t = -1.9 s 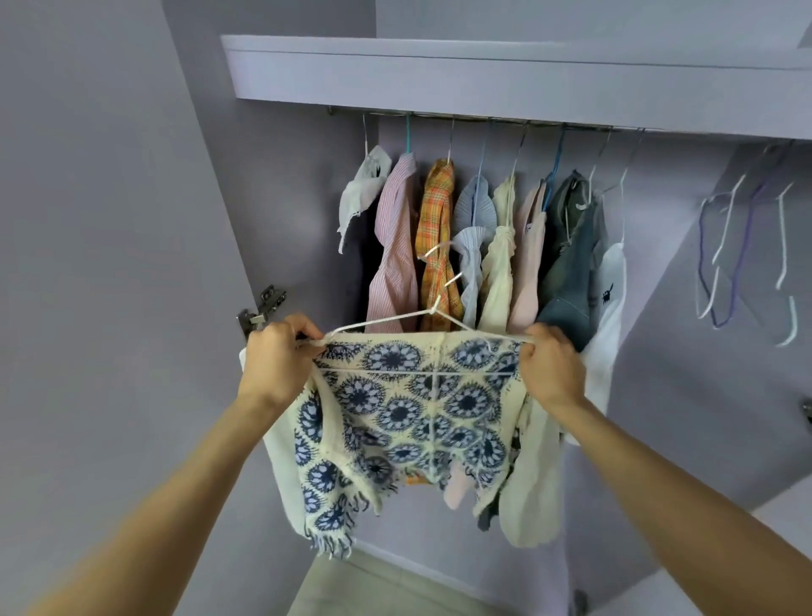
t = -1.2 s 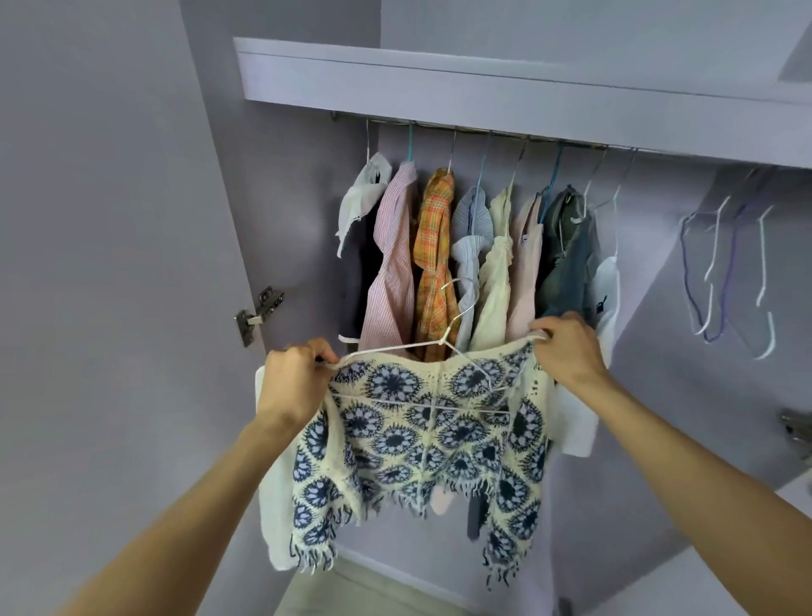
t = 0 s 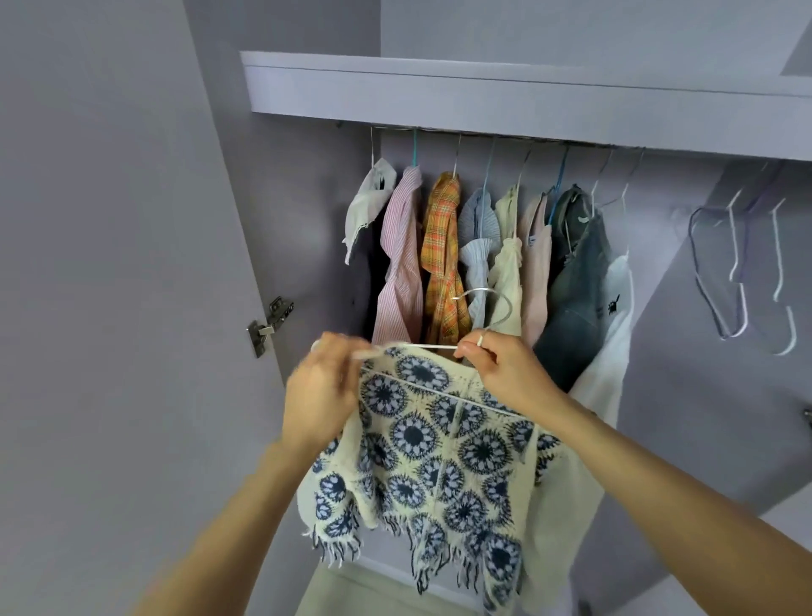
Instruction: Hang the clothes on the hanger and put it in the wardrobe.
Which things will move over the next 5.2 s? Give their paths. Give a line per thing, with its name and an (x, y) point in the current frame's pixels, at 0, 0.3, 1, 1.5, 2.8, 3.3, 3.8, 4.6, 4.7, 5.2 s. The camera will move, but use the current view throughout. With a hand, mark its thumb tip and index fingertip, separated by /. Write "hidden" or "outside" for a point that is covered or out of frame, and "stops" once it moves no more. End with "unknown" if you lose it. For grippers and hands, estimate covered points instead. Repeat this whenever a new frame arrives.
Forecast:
cream cardigan with blue crochet flowers: (438, 457) (469, 469) (580, 509) outside (643, 355) (662, 376) (683, 335) stops
white wire hanger: (467, 361) (503, 378) (598, 419) (788, 499) (644, 217) (651, 213) stops
left hand: (360, 355)/(369, 347) (396, 381)/(395, 375) (513, 389)/(519, 388) (641, 384)/(655, 375) (611, 313)/(624, 275) (584, 351)/(599, 311) outside/(311, 594) unknown
right hand: (461, 343)/(452, 358) (492, 358)/(484, 378) (699, 503)/(703, 510) outside (653, 269)/(645, 274) (644, 341)/(642, 313) (397, 579)/(378, 573) unknown

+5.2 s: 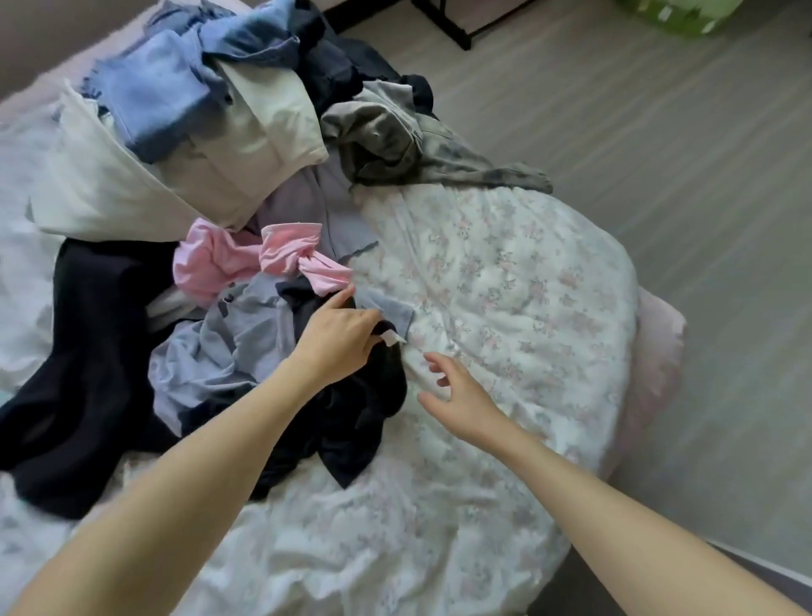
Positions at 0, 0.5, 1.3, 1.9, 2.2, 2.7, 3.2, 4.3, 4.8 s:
black short-sleeved top: (336, 400) (533, 455) hidden hidden hidden hidden hidden hidden hidden
left hand: (377, 330)/(377, 326) (454, 338)/(448, 329) outside unknown
right hand: (418, 389)/(420, 352) (567, 364)/(583, 364) unknown

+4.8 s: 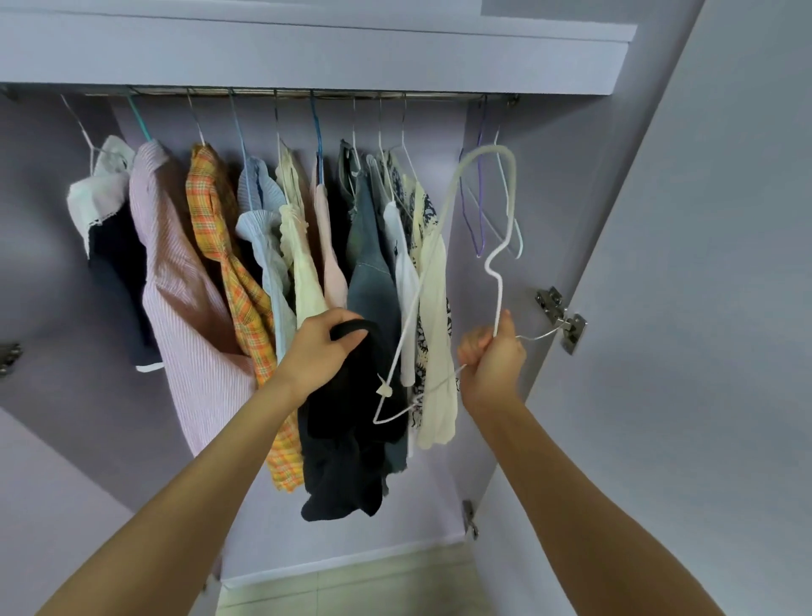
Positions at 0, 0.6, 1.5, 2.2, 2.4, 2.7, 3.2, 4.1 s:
black short-sleeved top: (349, 425) (352, 446) (342, 416) (295, 470) (270, 449) (275, 405) (471, 436) (468, 325)
white wire hanger with notches: (457, 305) (401, 349) (344, 339) (302, 356) (274, 329) (275, 318) (457, 345) (460, 219)
left hand: (361, 328)/(369, 324) (210, 369)/(223, 353) (285, 364)/(287, 334) (236, 379)/(236, 400) (206, 362)/(217, 353) (202, 348)/(216, 343) (402, 341)/(403, 344) (413, 244)/(423, 225)
right hand: (497, 314)/(492, 345) (432, 298)/(433, 341) (348, 304)/(366, 333) (395, 341)/(387, 311) (375, 339)/(389, 362) (395, 330)/(385, 293) (553, 395)/(565, 404) (491, 279)/(496, 266)

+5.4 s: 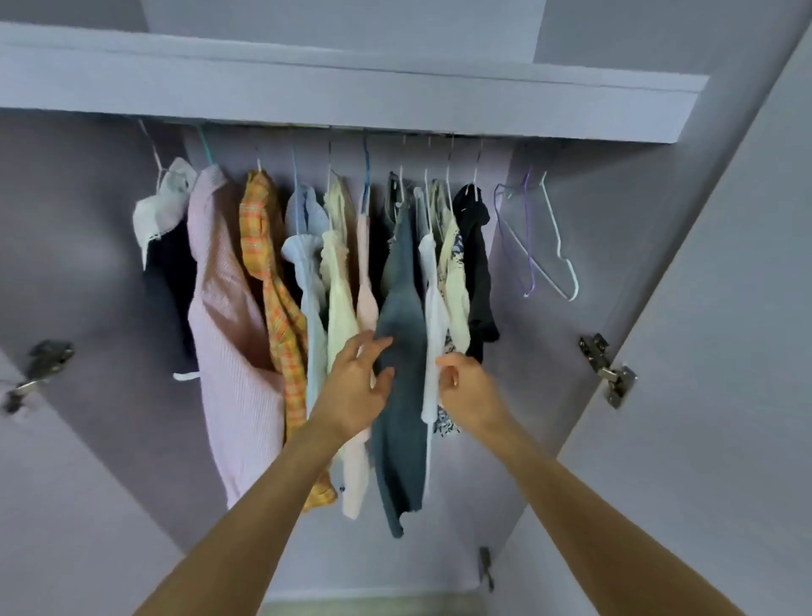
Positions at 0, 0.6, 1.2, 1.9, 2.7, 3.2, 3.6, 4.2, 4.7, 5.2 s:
gray T-shirt with dog print: hidden hidden hidden hidden hidden hidden hidden outside (363, 440) (400, 342)
left hand: (389, 366)/(389, 333) outside unknown
right hand: (449, 371)/(437, 366) outside unknown

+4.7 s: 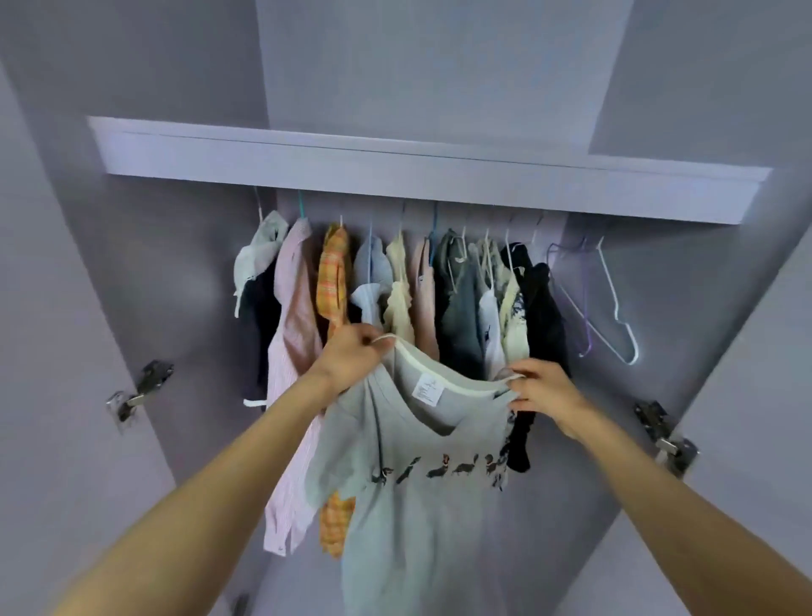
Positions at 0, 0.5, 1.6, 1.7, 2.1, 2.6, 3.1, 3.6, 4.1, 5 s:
gray T-shirt with dog print: (425, 476) (462, 388) (447, 407) (448, 409) (465, 428) (470, 443) (466, 455) (477, 450) (446, 449) (444, 453)
purple wire hanger: (575, 292) (576, 277) (589, 270) (592, 275) (603, 363) (606, 431) (617, 355) (544, 359) (498, 369) (479, 352)
left hand: (391, 334)/(391, 347) (479, 279)/(478, 287) (479, 295)/(477, 306) (478, 295)/(477, 308) (493, 309)/(492, 320) (500, 320)/(498, 332) (497, 338)/(481, 353) (483, 316)/(493, 320) (395, 316)/(398, 320) (391, 340)/(393, 349)
right hand: (507, 385)/(496, 370) (581, 325)/(574, 325) (601, 308)/(586, 298) (592, 333)/(578, 322) (583, 415)/(582, 425) (598, 399)/(598, 415) (668, 362)/(666, 417) (585, 376)/(596, 395) (491, 340)/(518, 365) (494, 319)/(494, 337)

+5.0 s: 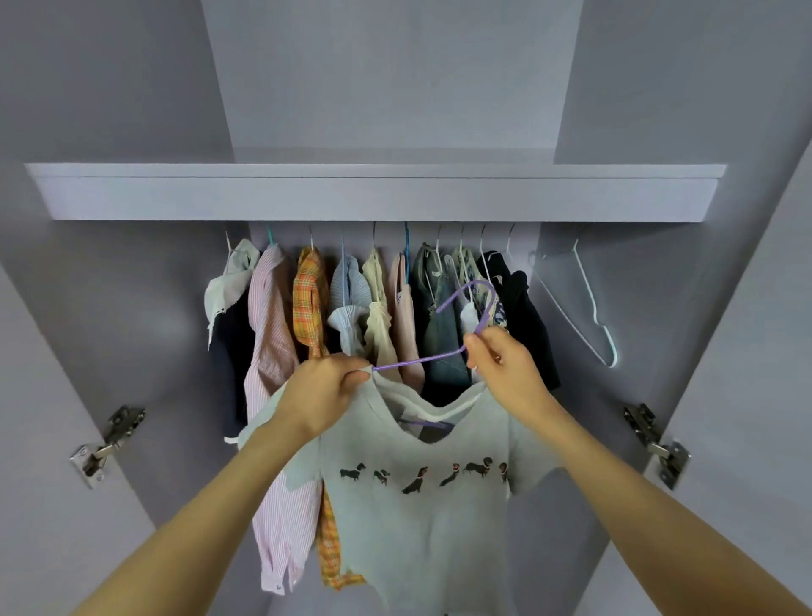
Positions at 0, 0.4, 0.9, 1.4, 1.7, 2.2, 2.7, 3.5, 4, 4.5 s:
gray T-shirt with dog print: (419, 489) (434, 519) (627, 608) (618, 509) (579, 487) (569, 493) (541, 380) (533, 366) (529, 343) hidden
purple wire hanger: (450, 375) (458, 397) (619, 438) (605, 359) (559, 355) (566, 350) (544, 276) (525, 268) (518, 271) hidden
left hand: (362, 368)/(365, 376) (363, 397)/(367, 405) (518, 399)/(517, 406) (528, 346)/(543, 322) (504, 342)/(513, 330) (499, 343)/(505, 334) (490, 343)/(496, 332) (487, 343)/(496, 331) (454, 408)/(463, 371) outside
right hand: (466, 337)/(467, 356) (536, 438)/(558, 452) (709, 478)/(738, 517) (640, 418)/(633, 428) (587, 405)/(587, 420) (584, 394)/(586, 409) (558, 320)/(558, 322) (535, 305)/(527, 314) (516, 399)/(510, 372) outside

